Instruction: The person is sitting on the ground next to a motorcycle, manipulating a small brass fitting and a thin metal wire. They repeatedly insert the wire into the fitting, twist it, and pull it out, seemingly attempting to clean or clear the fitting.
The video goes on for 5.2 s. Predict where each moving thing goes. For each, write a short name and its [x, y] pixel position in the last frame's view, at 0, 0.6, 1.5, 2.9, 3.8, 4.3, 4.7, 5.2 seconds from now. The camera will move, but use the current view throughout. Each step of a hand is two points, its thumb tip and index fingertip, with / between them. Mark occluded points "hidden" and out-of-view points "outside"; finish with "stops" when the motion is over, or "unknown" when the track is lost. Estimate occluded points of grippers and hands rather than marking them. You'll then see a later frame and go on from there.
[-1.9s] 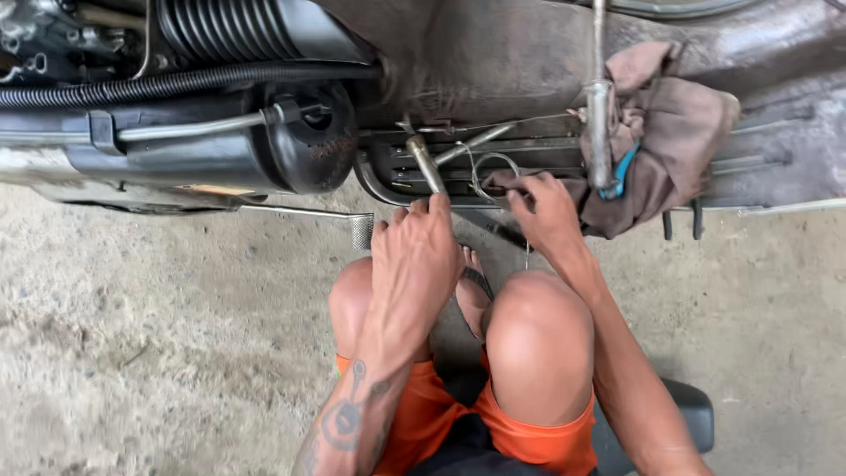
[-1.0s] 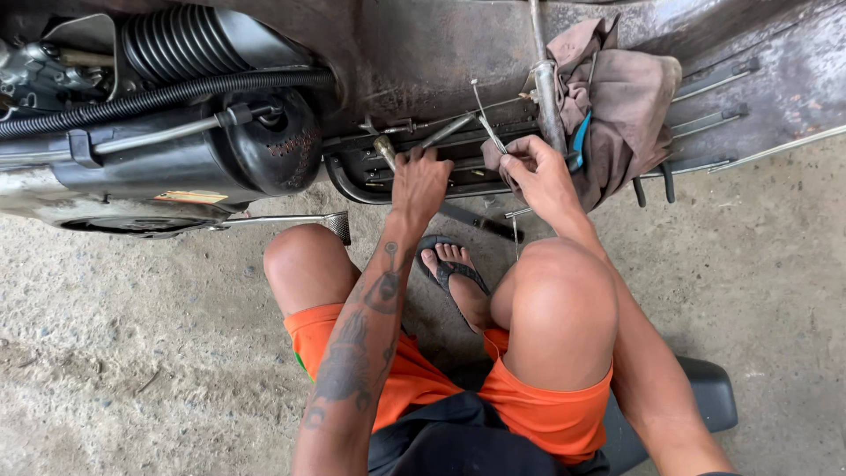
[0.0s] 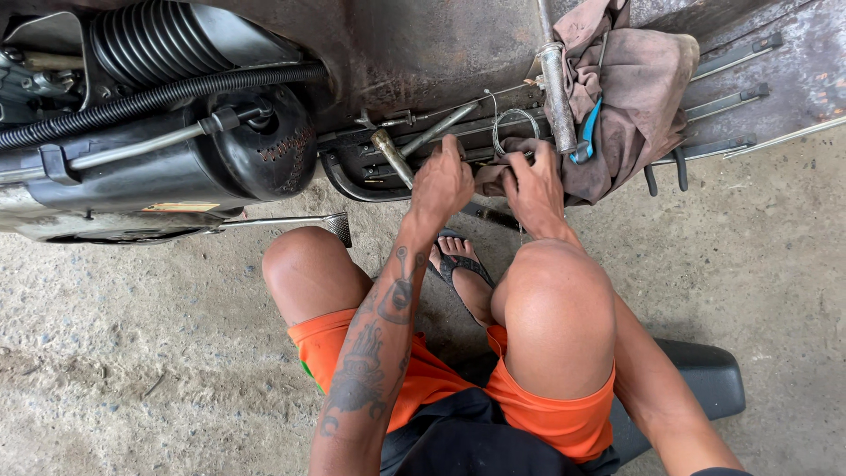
coiled thin metal wire cable: [516, 134] [520, 135] [508, 138] [496, 117] [547, 129] [595, 8] [531, 109] [632, 27]
small brass fitting: hidden [483, 158] hidden [447, 112] [496, 124] hidden [422, 39] [467, 25]
left hand: [463, 167]/[464, 157] [476, 163]/[474, 161] [472, 162]/[470, 163] [444, 109]/[453, 101] [499, 138]/[510, 113] unknown
right hand: [502, 174]/[502, 167] [512, 179]/[508, 166] [501, 172]/[500, 167] [502, 138]/[501, 124] [517, 127]/[509, 103] outside [544, 74]/outside outside

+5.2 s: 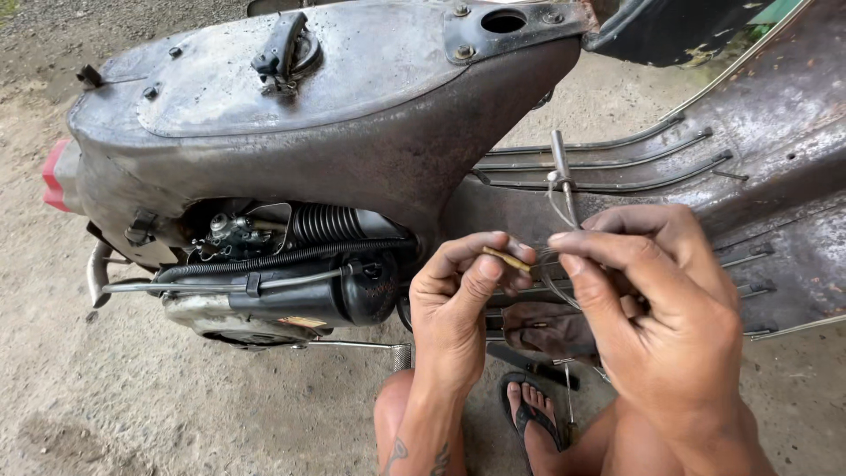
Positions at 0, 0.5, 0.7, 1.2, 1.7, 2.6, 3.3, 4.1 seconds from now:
coiled thin metal wire cable: [571, 271] [542, 292] [549, 292] [557, 293] [557, 288] [556, 290] [550, 285] [539, 284]
small brass fitting: [506, 259] [512, 261] [514, 258] [524, 256] [544, 258] [520, 255] [493, 246] [515, 265]
left hand: [501, 268]/[510, 248] [498, 268]/[505, 254] [505, 265]/[510, 253] [514, 263]/[521, 251] [530, 265]/[541, 255] [509, 259]/[520, 252] [490, 245]/[502, 239] [504, 267]/[514, 254]
right hand: [573, 255]/[566, 243] [541, 279]/[544, 276] [559, 271]/[559, 266] [575, 273]/[573, 272] [572, 269]/[570, 264] [564, 271]/[563, 269] [562, 262]/[554, 258] [548, 265]/[542, 260]

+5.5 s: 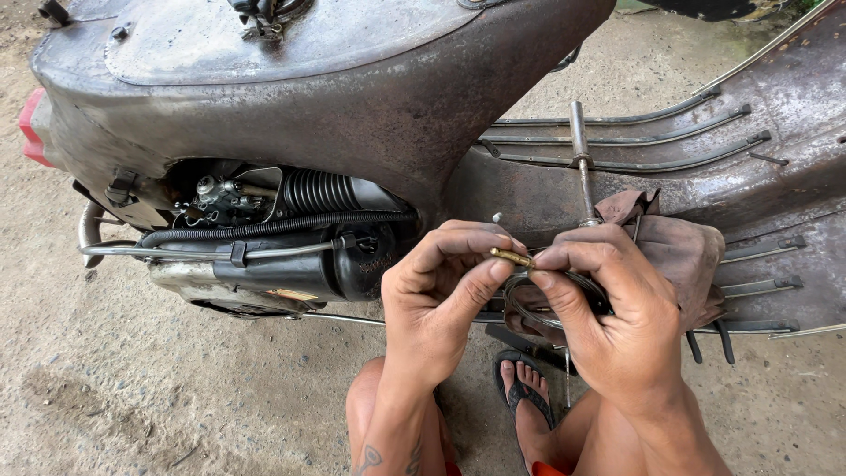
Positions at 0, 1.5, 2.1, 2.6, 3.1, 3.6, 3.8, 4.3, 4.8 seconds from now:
coiled thin metal wire cable: [539, 296] [533, 284] [540, 285] [536, 281] [540, 278] [538, 281] [539, 283] stops
small brass fitting: [512, 257] [494, 243] [514, 246] [514, 247] [512, 247] [504, 239] [505, 243] [512, 244] [513, 240]
left hand: [507, 266]/[504, 251] [481, 239]/[474, 244] [505, 255]/[505, 237] [507, 255]/[508, 241] [506, 254]/[505, 239] [498, 247]/[490, 233] [500, 251]/[497, 241] [508, 252]/[511, 243] [508, 249]/[507, 238]

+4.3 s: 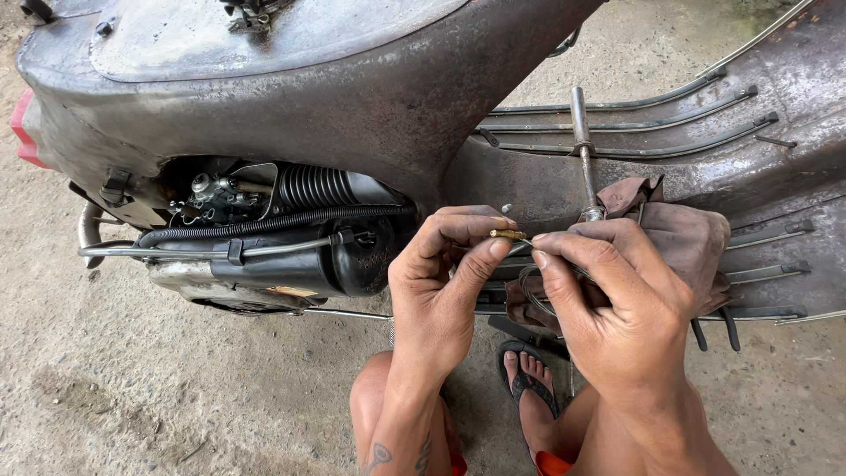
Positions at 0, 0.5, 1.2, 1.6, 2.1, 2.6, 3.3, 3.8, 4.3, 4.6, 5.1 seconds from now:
small brass fitting: [508, 234] [508, 230] [511, 228] [522, 221] [521, 221] [525, 231] [535, 239] stops
left hand: [504, 243]/[506, 234] [503, 239]/[503, 228] [507, 238]/[504, 226] [513, 239]/[508, 232] [513, 241]/[503, 229] [519, 245]/[517, 231] [527, 246]/[525, 237] [524, 248]/[522, 236] [517, 246]/[519, 238] stops
right hand: [546, 244]/[539, 242] [546, 244]/[540, 240] [546, 242]/[538, 237] [544, 240]/[548, 238] [545, 236]/[544, 234] [543, 237]/[543, 235] [543, 239]/[546, 236] [545, 242]/[547, 237] [536, 241]/[539, 232] [537, 227]/[542, 231] [542, 236]/[576, 216]

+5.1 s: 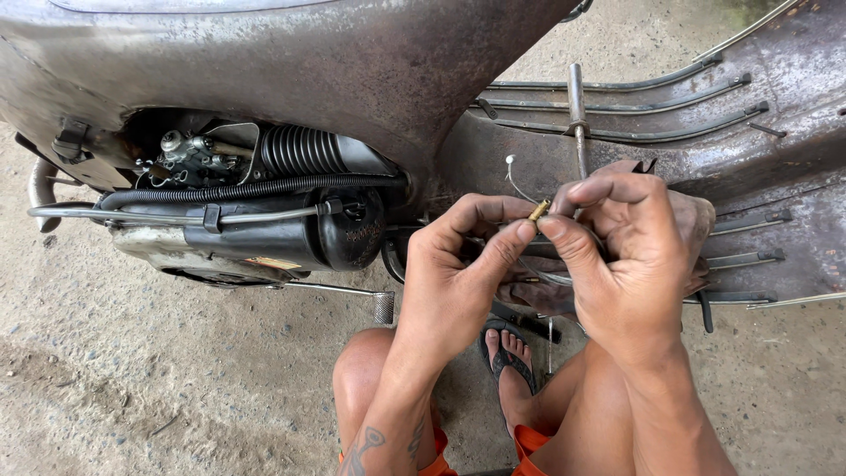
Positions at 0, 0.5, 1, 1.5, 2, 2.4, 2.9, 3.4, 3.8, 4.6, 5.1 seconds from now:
small brass fitting: [539, 210] [511, 199] [515, 197] [526, 204] [544, 217] [527, 207] [509, 187] [523, 192] [528, 195] [542, 208] [542, 209]
left hand: [526, 224]/[529, 219] [506, 215]/[504, 203] [513, 216]/[511, 197] [523, 217]/[522, 204] [541, 234]/[542, 219] [523, 220]/[524, 206] [503, 209]/[508, 187] [514, 218]/[516, 186] [519, 217]/[523, 190] [535, 228]/[526, 193] [536, 231]/[531, 216]
right hand: [549, 213]/[587, 193] [587, 207]/[609, 188] [548, 220]/[543, 215] [557, 217]/[552, 213] [549, 228]/[579, 214] [550, 220]/[546, 214] [544, 223]/[540, 217] unknown

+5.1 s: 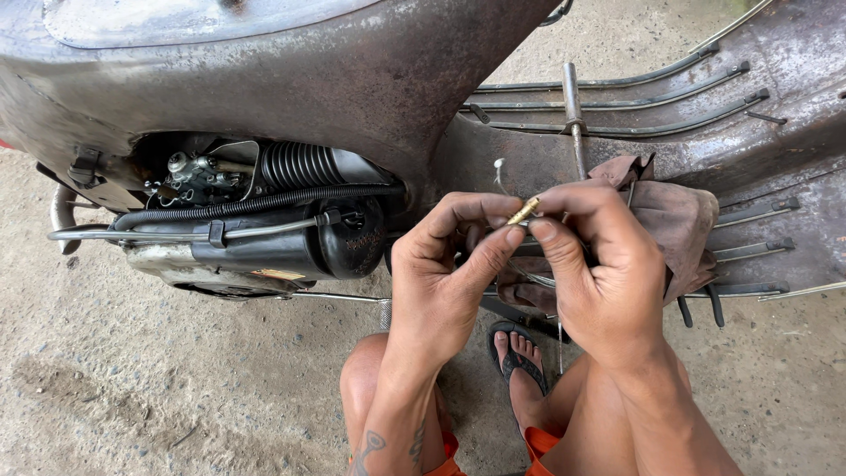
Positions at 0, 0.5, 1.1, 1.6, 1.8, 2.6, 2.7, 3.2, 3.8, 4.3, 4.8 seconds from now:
coiled thin metal wire cable: [529, 251] [544, 250] [535, 258] [536, 256] [537, 256] [536, 255] [530, 244] [531, 250] [536, 244] [531, 257] [565, 230]
small brass fitting: [524, 212] [494, 202] [498, 207] [500, 209] [502, 212] [523, 219] [521, 215] [518, 214] [511, 213] [521, 219] [469, 193]
left hand: [519, 233]/[513, 218] [496, 226]/[501, 192] [505, 233]/[497, 204] [505, 232]/[500, 205] [509, 231]/[505, 206] [511, 232]/[512, 217] [511, 233]/[512, 219] [515, 231]/[512, 215] [509, 229]/[506, 215] [518, 235]/[516, 224] [472, 216]/[465, 196]
right hand: [538, 220]/[536, 221] [570, 214]/[578, 205] [539, 232]/[531, 228] [543, 229]/[530, 226] [542, 228]/[530, 224] [551, 213]/[542, 218] [549, 216]/[540, 218] [547, 211]/[540, 214] [539, 220]/[541, 211] [539, 224]/[554, 200] [604, 202]/[617, 192]

